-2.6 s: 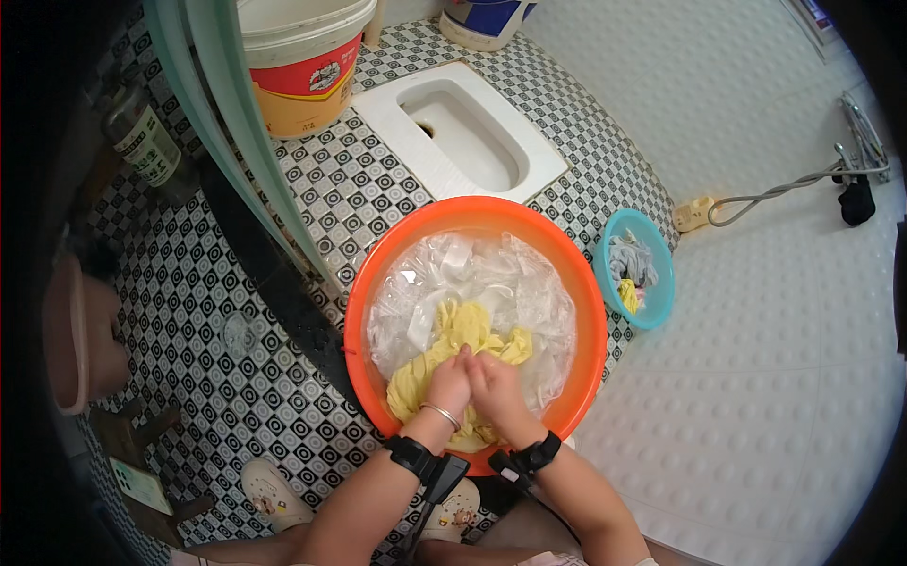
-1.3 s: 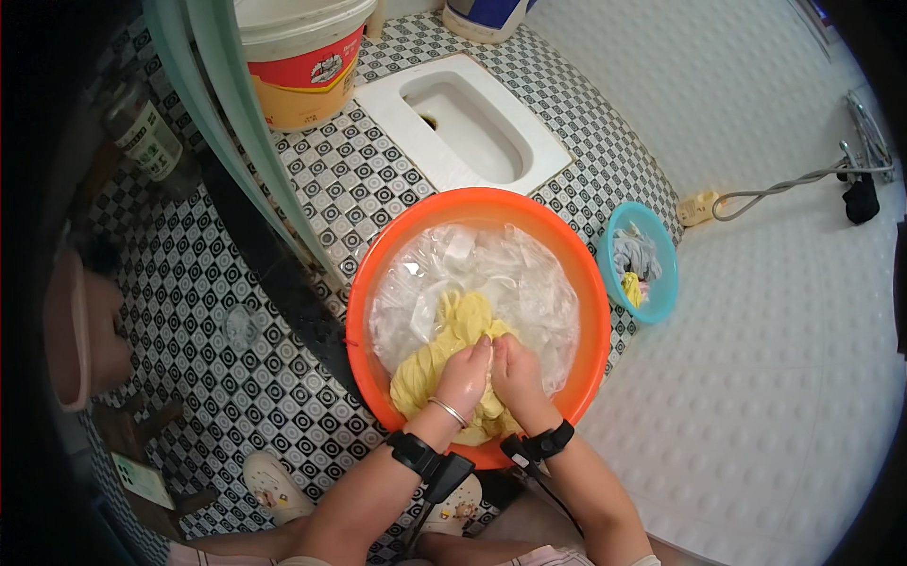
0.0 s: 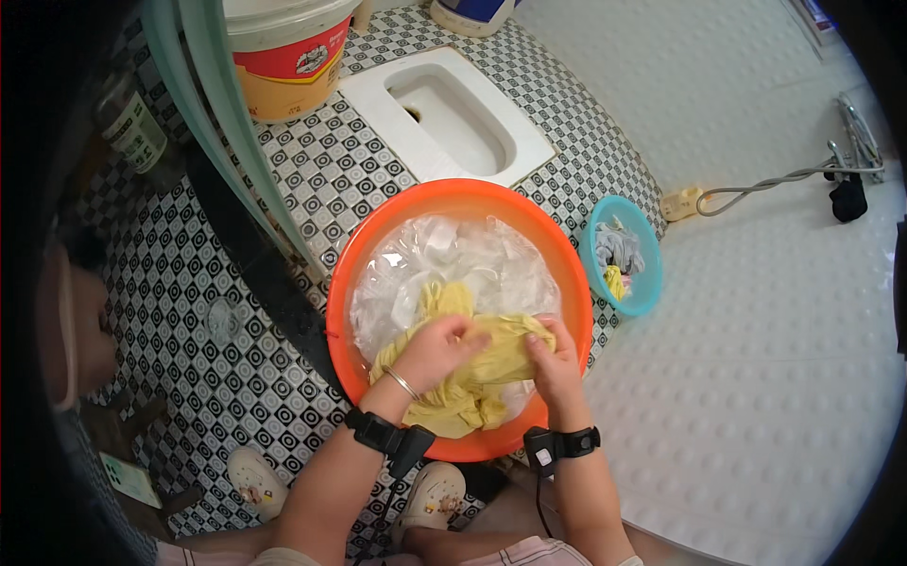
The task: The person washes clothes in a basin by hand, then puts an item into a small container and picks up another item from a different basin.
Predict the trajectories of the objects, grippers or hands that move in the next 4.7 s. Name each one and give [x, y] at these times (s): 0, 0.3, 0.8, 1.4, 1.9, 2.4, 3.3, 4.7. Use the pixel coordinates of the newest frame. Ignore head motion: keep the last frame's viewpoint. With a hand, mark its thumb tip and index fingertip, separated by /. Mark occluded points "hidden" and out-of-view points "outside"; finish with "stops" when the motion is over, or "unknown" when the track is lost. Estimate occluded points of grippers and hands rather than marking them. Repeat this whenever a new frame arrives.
yellow garment: [468, 365] [486, 362] [478, 357] [457, 350] [446, 351] [447, 351] [434, 340] [427, 346]
left hand: [478, 322]/[472, 331] [472, 339]/[469, 337] [448, 343]/[454, 325] [472, 339]/[450, 330] [443, 367]/[452, 328] [448, 365]/[454, 337] [435, 330]/[450, 342] [450, 327]/[460, 337]
right hand: [523, 337]/[521, 329] [572, 326]/[566, 313] [588, 320]/[581, 304] [489, 327]/[497, 332] [463, 349]/[472, 347] [484, 338]/[487, 331] [443, 357]/[450, 362] [477, 336]/[482, 331]

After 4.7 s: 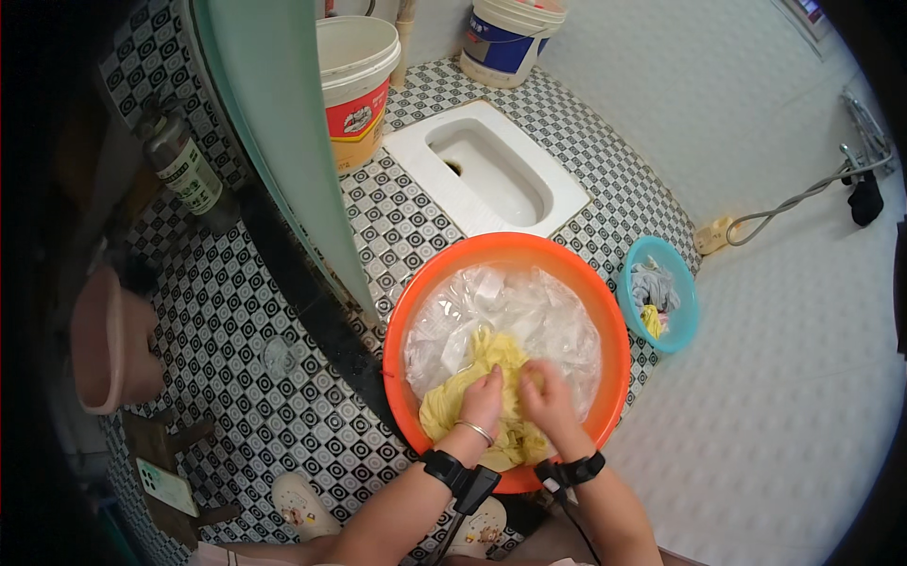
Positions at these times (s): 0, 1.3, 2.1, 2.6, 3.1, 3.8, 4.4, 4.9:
yellow garment: [479, 385] [491, 377] [487, 398] [489, 404] [493, 392] [491, 395] [485, 374] [486, 369]
left hand: [501, 368]/[510, 377] [499, 367]/[513, 377] [480, 386]/[481, 377] [479, 383]/[488, 380] [476, 401]/[477, 391] [476, 384]/[481, 370] [480, 433]/[484, 400] [473, 373]/[435, 367]
right hand: [525, 375]/[529, 371] [509, 373]/[511, 376] [508, 382]/[502, 384] [514, 371]/[506, 379] [483, 427]/[473, 390] [507, 404]/[502, 383] [484, 447]/[483, 422] [509, 395]/[499, 384]

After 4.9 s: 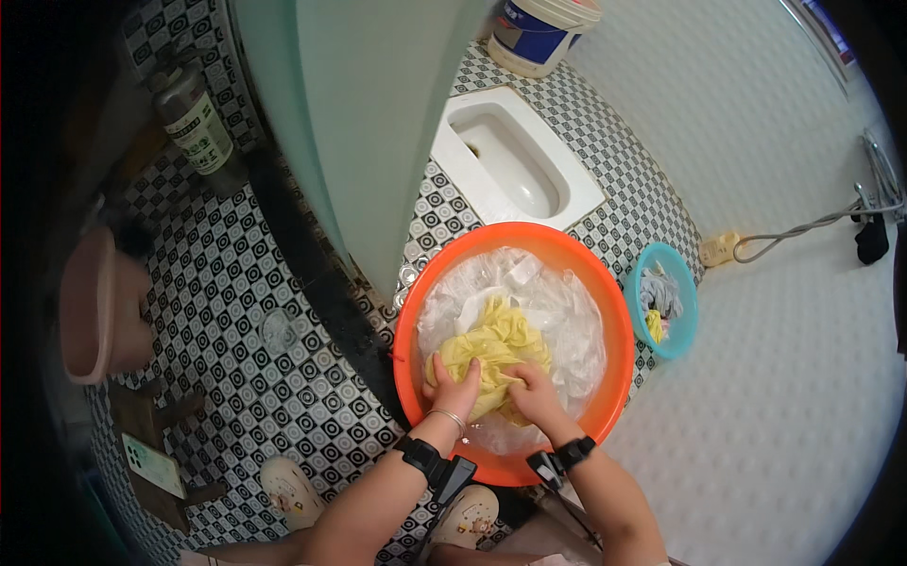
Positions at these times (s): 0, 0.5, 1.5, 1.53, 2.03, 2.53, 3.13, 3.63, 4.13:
yellow garment: [490, 358] [509, 354] [505, 346] [508, 349] [510, 356] [505, 353] [500, 342] [519, 377] [631, 335]
left hand: [478, 361]/[437, 352] [511, 365]/[518, 363] [491, 357]/[464, 350] [491, 354]/[465, 351] [506, 371]/[502, 365] [492, 419]/[501, 363] [490, 405]/[489, 365] [496, 418]/[489, 356] [546, 358]/[546, 337]
right hand: [512, 386]/[502, 375] [533, 395]/[528, 380] [504, 383]/[504, 348] [503, 384]/[505, 351] [518, 411]/[523, 399] [494, 430]/[497, 371] [494, 407]/[500, 379] [588, 380]/[591, 368] [786, 308]/[792, 301]

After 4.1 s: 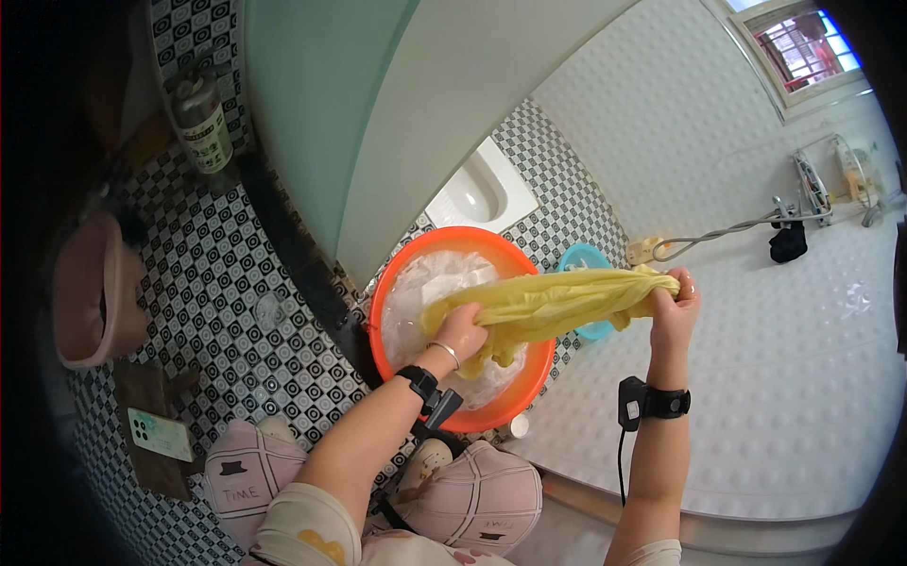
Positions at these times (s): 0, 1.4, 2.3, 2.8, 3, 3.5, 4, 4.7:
yellow garment: [539, 307] [439, 316] [481, 332] [449, 323] [447, 321] [465, 319] [460, 316] [457, 319]
left hand: [480, 327]/[481, 313] [419, 335]/[404, 311] [431, 312]/[421, 306] [427, 353]/[427, 315] [424, 345]/[422, 312] [433, 303]/[424, 296] [454, 341]/[445, 319] [435, 315]/[425, 315]
right hand: [652, 287]/[657, 282] [450, 338]/[449, 323] [542, 311]/[541, 309] [446, 354]/[451, 326] [447, 344]/[453, 325] [443, 331]/[451, 328] [525, 304]/[530, 306] [480, 339]/[498, 301]

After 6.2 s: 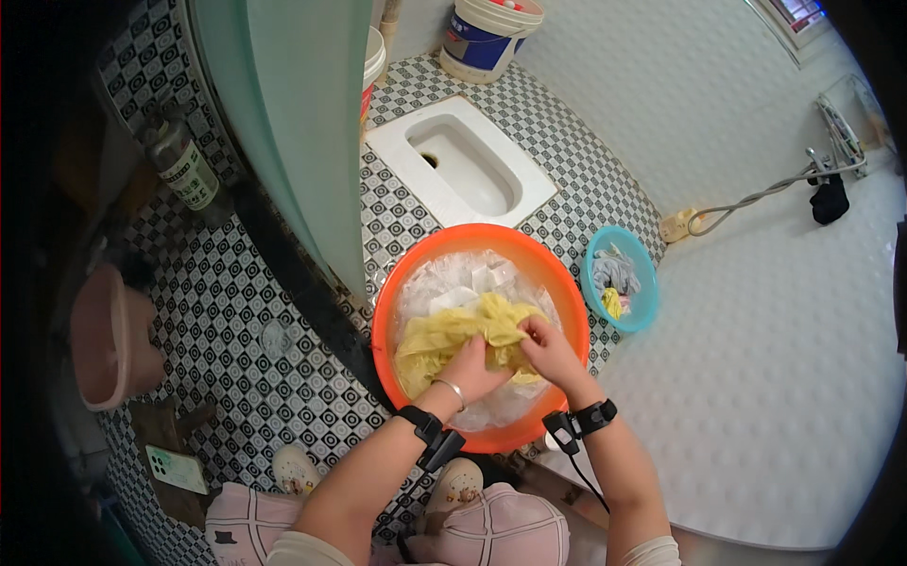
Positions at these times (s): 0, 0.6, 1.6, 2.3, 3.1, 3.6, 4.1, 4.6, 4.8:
yellow garment: [465, 340] [473, 340] [477, 345] [500, 329] [497, 332] [448, 337] [541, 293] [613, 261] [555, 297]
left hand: [501, 360]/[492, 346] [437, 360]/[440, 330] [434, 345]/[430, 342] [465, 305]/[452, 292] [447, 300]/[431, 320] [516, 319]/[514, 303] [558, 324]/[502, 260] [564, 337]/[552, 308] [485, 351]/[471, 331]
right hand: [519, 343]/[519, 335] [468, 355]/[473, 322] [477, 387]/[469, 363] [578, 270]/[565, 272] [579, 300]/[579, 299] [511, 339]/[519, 305] [711, 214]/[698, 197] [792, 128]/[777, 113] [656, 245]/[663, 250]

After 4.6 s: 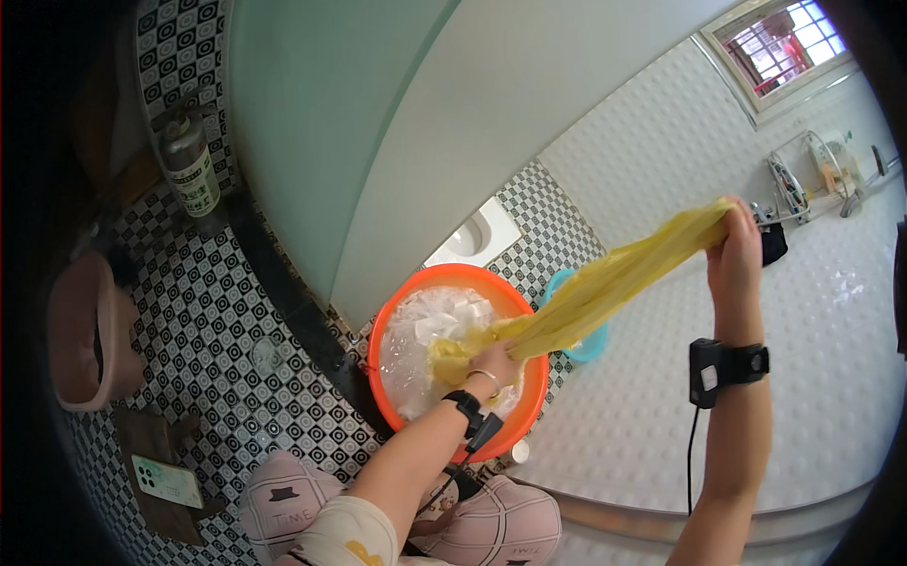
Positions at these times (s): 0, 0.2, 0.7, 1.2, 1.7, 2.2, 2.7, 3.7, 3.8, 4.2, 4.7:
yellow garment: [581, 301] [530, 329] [451, 372] [446, 366] [474, 365] [560, 309] [483, 349] [432, 358] [431, 353] [452, 368] [496, 341]
left hand: [535, 362]/[523, 338] [465, 374]/[451, 357] [429, 421]/[433, 380] [420, 406]/[425, 388] [458, 347]/[452, 334] [471, 358]/[444, 330] [438, 334]/[431, 328] [418, 393]/[425, 368] [421, 389]/[430, 360] [435, 388]/[437, 354] [491, 376]/[468, 319]
right hand: [726, 210]/[716, 198] [614, 290]/[618, 294] [439, 415]/[449, 376] [436, 413]/[439, 382] [493, 350]/[488, 342] [641, 295]/[624, 280] [540, 333]/[523, 323] [448, 400]/[438, 375] [447, 398]/[436, 379] [506, 375]/[503, 371] [623, 294]/[613, 294]

